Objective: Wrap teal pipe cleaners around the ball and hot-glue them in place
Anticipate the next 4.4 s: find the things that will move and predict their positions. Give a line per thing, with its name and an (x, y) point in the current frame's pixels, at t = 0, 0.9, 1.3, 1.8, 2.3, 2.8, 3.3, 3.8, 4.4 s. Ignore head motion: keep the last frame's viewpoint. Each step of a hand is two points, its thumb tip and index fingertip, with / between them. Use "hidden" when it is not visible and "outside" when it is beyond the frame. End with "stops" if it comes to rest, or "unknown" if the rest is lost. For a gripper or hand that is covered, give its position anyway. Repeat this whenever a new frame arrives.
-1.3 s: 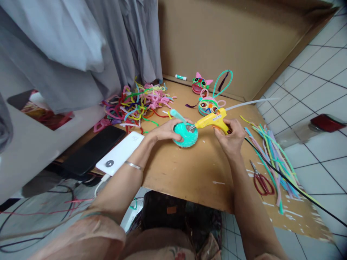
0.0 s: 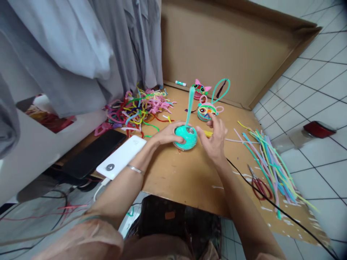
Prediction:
long teal pipe cleaner strands: (190, 105) (223, 124) (222, 125) (221, 124) (221, 124) (221, 124) (220, 123) (219, 122) (218, 120)
left hand: (184, 142)/(191, 128) (184, 142)/(190, 128) (184, 143)/(190, 128) (184, 142)/(189, 128) (184, 143)/(186, 129) (185, 143)/(187, 129) (187, 128)/(185, 129) (187, 131)/(185, 129) (186, 132)/(185, 129)
right hand: (198, 127)/(206, 114) (194, 130)/(198, 132) (193, 131)/(197, 133) (193, 132)/(196, 135) (193, 132)/(196, 135) (194, 133)/(197, 135) (193, 134)/(196, 135) stops

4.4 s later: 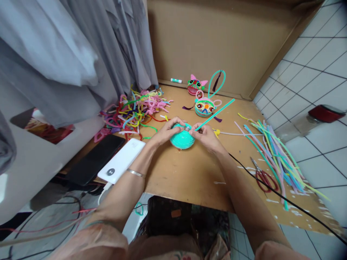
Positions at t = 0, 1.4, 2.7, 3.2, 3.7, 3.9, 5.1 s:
long teal pipe cleaner strands: (214, 115) (217, 131) (218, 139) (216, 139) (215, 139) (215, 138) (214, 142)
left hand: (183, 130)/(183, 127) (183, 130)/(183, 127) (183, 128)/(181, 126) (182, 121)/(181, 120) (183, 124)/(184, 122) (182, 122)/(183, 121) (187, 145)/(189, 125)
right hand: (188, 132)/(192, 132) (185, 131)/(190, 125) (184, 134)/(186, 129) (183, 134)/(185, 129) (183, 134)/(185, 129) (183, 133)/(186, 129) (186, 128)/(189, 126)

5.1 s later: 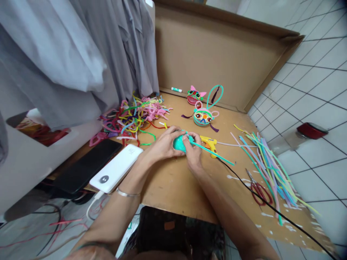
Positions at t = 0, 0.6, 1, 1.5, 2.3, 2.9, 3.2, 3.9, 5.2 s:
long teal pipe cleaner strands: (211, 152) (207, 147) (192, 156) (194, 156) (204, 144) (211, 125) (208, 124) (209, 124) (213, 131)
right hand: (185, 137)/(188, 135) (182, 138)/(186, 133) (181, 147)/(185, 132) (181, 147)/(183, 134) (186, 142)/(183, 141) (190, 139)/(191, 143) stops

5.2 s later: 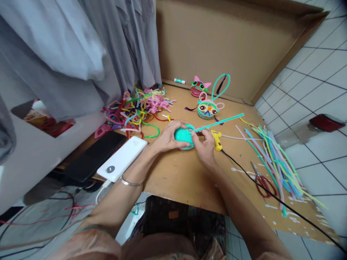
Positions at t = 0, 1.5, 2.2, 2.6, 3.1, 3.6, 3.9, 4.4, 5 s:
yellow hot glue gun: (217, 139) (217, 139) (212, 134) (216, 130) (210, 123) stops
long teal pipe cleaner strands: (219, 123) (153, 119) (178, 94) (172, 96) (180, 96) (181, 97) (187, 98) stops
right hand: (193, 132)/(193, 136) (177, 126)/(175, 124) (208, 137)/(219, 139) (215, 135)/(221, 136) (209, 132)/(213, 127) (210, 132)/(212, 131) (210, 133)/(211, 131) (210, 133)/(212, 133) (209, 134)/(212, 135)

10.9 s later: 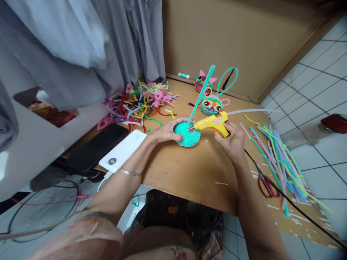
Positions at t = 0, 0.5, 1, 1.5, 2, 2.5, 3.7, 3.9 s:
yellow hot glue gun: (214, 121) (217, 122) (215, 121) (223, 127) (227, 139) stops
long teal pipe cleaner strands: (201, 94) (201, 94) (203, 94) (198, 89) (205, 106) (224, 121) (222, 129) (221, 129)
left hand: (183, 141)/(192, 124) (183, 141)/(190, 124) (183, 140)/(191, 124) (191, 144)/(191, 121) (193, 142)/(193, 123) (192, 142)/(194, 124) (192, 144)/(195, 125) (192, 136)/(195, 125)
right hand: (215, 133)/(218, 134) (218, 132)/(221, 135) (215, 132)/(218, 133) (221, 132)/(224, 134) (200, 124)/(207, 110) (197, 124)/(198, 126) (195, 133)/(198, 134) (194, 133)/(197, 135)

